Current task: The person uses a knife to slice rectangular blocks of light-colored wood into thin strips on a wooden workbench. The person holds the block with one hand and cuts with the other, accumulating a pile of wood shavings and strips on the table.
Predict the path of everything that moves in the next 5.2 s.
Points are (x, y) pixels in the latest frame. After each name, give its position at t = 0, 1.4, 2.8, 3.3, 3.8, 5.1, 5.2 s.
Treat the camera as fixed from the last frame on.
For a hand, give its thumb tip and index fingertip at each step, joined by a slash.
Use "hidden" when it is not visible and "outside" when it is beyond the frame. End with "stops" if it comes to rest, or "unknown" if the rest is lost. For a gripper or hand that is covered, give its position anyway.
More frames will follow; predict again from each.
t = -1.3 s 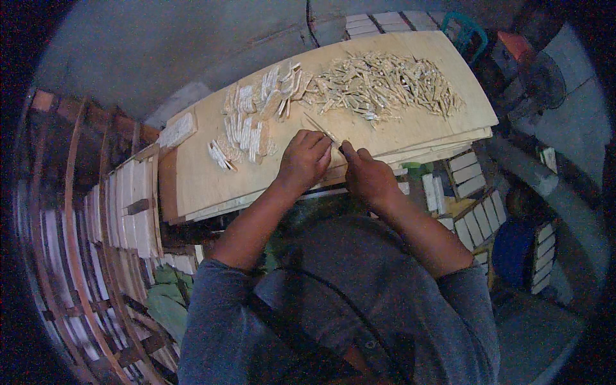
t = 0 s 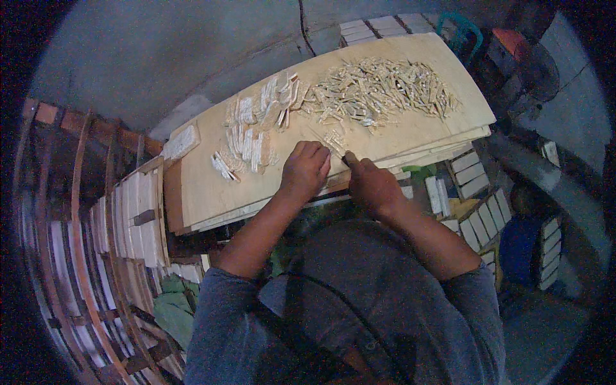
knife with black and yellow handle: (338, 152) (352, 157) (337, 157) (334, 156) (354, 170) (333, 155) (334, 156)
left hand: (328, 162)/(326, 154) (324, 163)/(324, 157) (323, 149)/(321, 156) (326, 147)/(327, 157) stops
right hand: (353, 183)/(350, 157) (365, 185)/(361, 156) (358, 189)/(350, 160) (354, 184)/(348, 158) (378, 196)/(369, 174) (355, 184)/(348, 158) (357, 184)/(349, 158)

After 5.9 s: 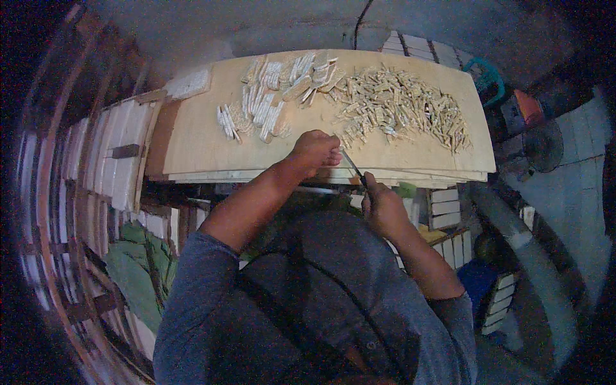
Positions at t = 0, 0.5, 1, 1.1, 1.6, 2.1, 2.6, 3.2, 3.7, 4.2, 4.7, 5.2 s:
knife with black and yellow handle: (355, 169) (356, 167) (353, 165) (352, 164) (363, 165) (385, 137) (401, 154) (425, 176) (436, 178) (436, 182) (422, 174) (370, 149)
stack of pale rectangular wood slices: hidden hidden hidden hidden hidden hidden hidden hidden (324, 65) (316, 67) (298, 66) (329, 134)
left hand: (338, 145)/(334, 146) (337, 140)/(333, 142) (331, 139)/(330, 140) (329, 140)/(327, 140) (328, 140)/(324, 140) (290, 109)/(284, 92) (299, 86)/(297, 74) (326, 61)/(318, 57) (316, 74)/(313, 64) (311, 76)/(309, 60) (300, 64)/(299, 51) (326, 151)/(325, 117)
right hand: (370, 198)/(369, 174) (365, 196)/(367, 172) (363, 196)/(365, 171) (365, 195)/(365, 171) (372, 197)/(374, 174) (391, 162)/(393, 142) (408, 184)/(412, 163) (426, 209)/(433, 189) (434, 212)/(444, 192) (436, 217)/(442, 197) (425, 208)/(430, 189) (378, 177)/(380, 154)

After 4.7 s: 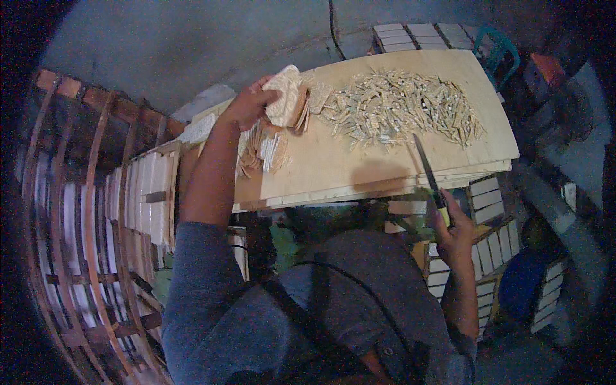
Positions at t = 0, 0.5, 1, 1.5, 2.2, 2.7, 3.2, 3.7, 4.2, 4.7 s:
knife with black and yellow handle: (430, 177) (371, 161) (359, 155) (351, 163) (356, 166) (363, 171) (353, 174) (360, 167) (356, 176) (382, 160)
stack of pale rectangular wood slices: (284, 95) (329, 153) (326, 155) (326, 156) (327, 154) (322, 157) (320, 159) (326, 157) (326, 157) (331, 153)
left hand: (283, 94)/(283, 80) (330, 171)/(321, 138) (332, 174)/(314, 138) (326, 171)/(312, 138) (331, 171)/(317, 140) (319, 166)/(306, 148) (310, 170)/(293, 149) (317, 173)/(301, 149) (311, 165)/(297, 148) (332, 176)/(310, 136)
right hand: (437, 215)/(441, 192) (383, 188)/(383, 164) (369, 183)/(369, 161) (358, 186)/(362, 165) (366, 189)/(368, 168) (371, 195)/(372, 174) (363, 197)/(363, 177) (368, 196)/(368, 176) (364, 199)/(365, 179) (386, 185)/(389, 166)

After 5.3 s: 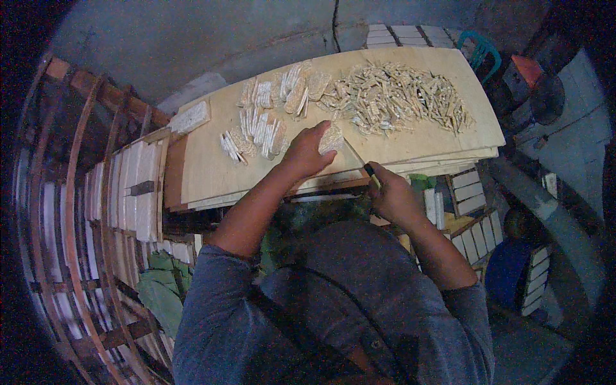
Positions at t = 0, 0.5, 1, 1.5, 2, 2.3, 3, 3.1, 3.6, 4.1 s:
knife with black and yellow handle: (362, 161) (362, 156) (356, 149) (345, 141) (339, 138) (352, 159) (357, 163) (350, 148) (355, 157) (357, 168)
left hand: (334, 156)/(324, 124) (341, 152)/(330, 129) (335, 149)/(338, 138) (333, 149)/(338, 139) (332, 148)/(335, 139) (333, 149)/(335, 140) stops
right hand: (373, 184)/(374, 165) (371, 181)/(373, 160) (363, 176)/(367, 151) (353, 173)/(355, 145) (351, 174)/(352, 143) (359, 195)/(362, 168) (364, 194)/(365, 165) (357, 184)/(358, 154) (363, 189)/(363, 165) (365, 199)/(365, 171)

